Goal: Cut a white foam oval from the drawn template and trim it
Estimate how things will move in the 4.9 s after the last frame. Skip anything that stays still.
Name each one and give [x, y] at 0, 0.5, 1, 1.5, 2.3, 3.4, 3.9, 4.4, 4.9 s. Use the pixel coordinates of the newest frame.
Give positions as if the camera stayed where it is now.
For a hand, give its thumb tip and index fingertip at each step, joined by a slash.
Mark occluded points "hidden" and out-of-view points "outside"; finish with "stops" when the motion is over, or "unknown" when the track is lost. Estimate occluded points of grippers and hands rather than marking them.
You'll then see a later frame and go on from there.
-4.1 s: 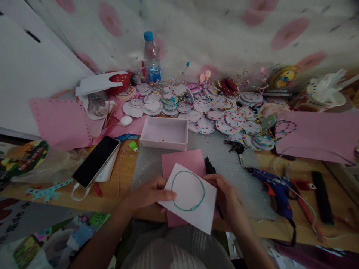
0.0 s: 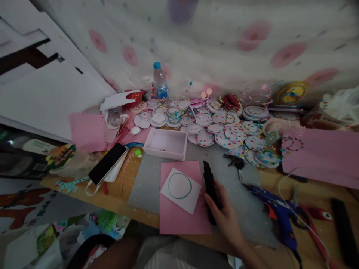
white foam square with green oval outline: [181, 190] [183, 191] [182, 187] [186, 189] [178, 202] [182, 191] [182, 190] [184, 188] [185, 186]
black utility knife: [211, 192] [227, 201] [219, 204] [210, 214] [213, 207] [201, 185] [198, 184] [202, 194] [202, 202]
left hand: [138, 248]/[144, 244] [173, 200]/[184, 175] [179, 185]/[179, 184] [185, 191]/[183, 194] [177, 195]/[179, 184] [180, 215]/[184, 168] [180, 216]/[183, 169] unknown
right hand: [207, 195]/[210, 180] [223, 203]/[225, 186] [212, 215]/[217, 190] [204, 221]/[207, 207] [210, 211]/[206, 205] [201, 190]/[206, 190] [200, 190]/[200, 189] [201, 200]/[203, 199] unknown

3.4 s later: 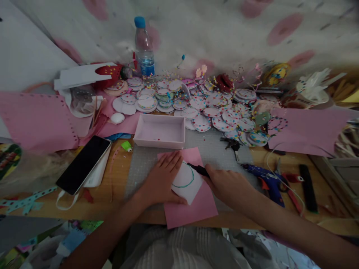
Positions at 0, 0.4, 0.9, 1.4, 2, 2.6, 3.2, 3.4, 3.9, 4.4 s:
white foam square with green oval outline: [185, 182] [185, 181] [186, 178] [187, 176] [187, 174] [189, 170] [190, 170] [190, 170] [190, 171] [188, 173]
black utility knife: [204, 172] [201, 171] [206, 180] [210, 189] [215, 202] [207, 196] [196, 196] [191, 190] [197, 197] [198, 197]
plain pink backing sheet: [187, 188] [187, 188] [187, 188] [187, 188] [187, 188] [190, 194] [189, 197] stops
right hand: [206, 176]/[209, 176] [205, 177]/[204, 175] [207, 187]/[207, 185] unknown

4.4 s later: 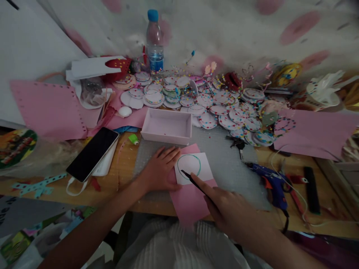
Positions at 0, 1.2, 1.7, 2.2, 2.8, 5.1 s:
black utility knife: [202, 191] [220, 197] [202, 197] [192, 191] [192, 194] [227, 191]
right hand: [213, 203]/[193, 176] [227, 202]/[207, 180] [212, 208]/[194, 179] [210, 214]/[190, 181] [208, 224]/[189, 185] [226, 199]/[223, 173]

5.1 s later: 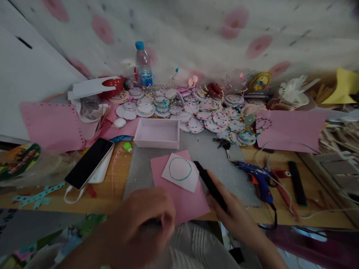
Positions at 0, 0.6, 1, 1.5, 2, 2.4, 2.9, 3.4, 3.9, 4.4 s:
white foam square with green oval outline: [181, 172] [186, 170] [186, 170] [186, 169] [186, 170] [186, 169] [186, 169] [189, 172] [187, 180] [185, 178]
black utility knife: [212, 188] [191, 191] [185, 189] [192, 188] [196, 185] [197, 189] [206, 183] [208, 180] [210, 177] [207, 191]
plain pink backing sheet: [180, 189] [180, 189] [180, 189] [180, 189] [180, 189] [180, 189] [180, 189] [180, 189] [184, 182] [181, 183]
right hand: [212, 196]/[208, 171] [196, 199]/[186, 175] [196, 206]/[183, 176] [205, 209]/[184, 179] [214, 201]/[185, 177] [218, 208]/[187, 179] [227, 193]/[192, 178] unknown

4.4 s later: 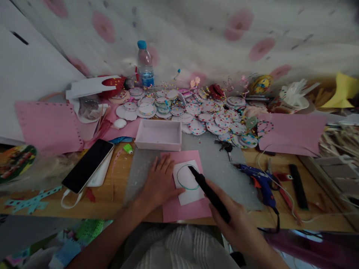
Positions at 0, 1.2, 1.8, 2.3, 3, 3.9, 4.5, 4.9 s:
white foam square with green oval outline: [188, 182] [187, 168] [186, 169] [186, 173] [186, 173] [184, 178] [183, 173] [188, 178]
black utility knife: [211, 195] [190, 185] [200, 185] [201, 196] [207, 190] [232, 194] [256, 197] [255, 204]
plain pink backing sheet: [185, 187] [185, 187] [185, 187] [185, 187] [185, 187] [185, 187] [185, 187] [183, 194]
left hand: [185, 194]/[175, 163] [184, 187]/[172, 156] [187, 190]/[172, 156] [181, 197]/[176, 158] [180, 196]/[176, 158] [172, 195]/[178, 161] [182, 198]/[176, 164] [177, 200]/[185, 174]
right hand: [214, 205]/[206, 180] [199, 202]/[184, 177] [217, 198]/[190, 178] [206, 203]/[191, 181] [224, 202]/[194, 183] unknown

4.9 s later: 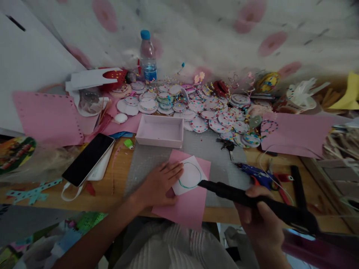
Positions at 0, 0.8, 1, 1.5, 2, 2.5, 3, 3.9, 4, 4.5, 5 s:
white foam square with green oval outline: [188, 175] [190, 164] [192, 163] [192, 164] [192, 164] [191, 164] [189, 171] stops
black utility knife: [255, 203] [219, 194] [211, 197] [204, 196] [213, 200] [217, 200] [235, 190] [208, 205] [208, 205] [210, 207] [217, 210]
left hand: [176, 196]/[185, 171] [186, 183]/[180, 159] [185, 184]/[182, 160] [185, 185]/[181, 160] [185, 184]/[180, 159] [184, 183]/[180, 159] [177, 189]/[183, 161] [180, 186]/[183, 160] stops
right hand: [263, 199]/[247, 173] [201, 180]/[203, 171] [194, 183]/[192, 171] [191, 182]/[184, 171] [197, 186]/[189, 177] [200, 187]/[192, 180] [213, 179]/[214, 169] [191, 187]/[186, 181] [191, 186]/[186, 180] [190, 186]/[182, 183] [195, 191]/[187, 188]

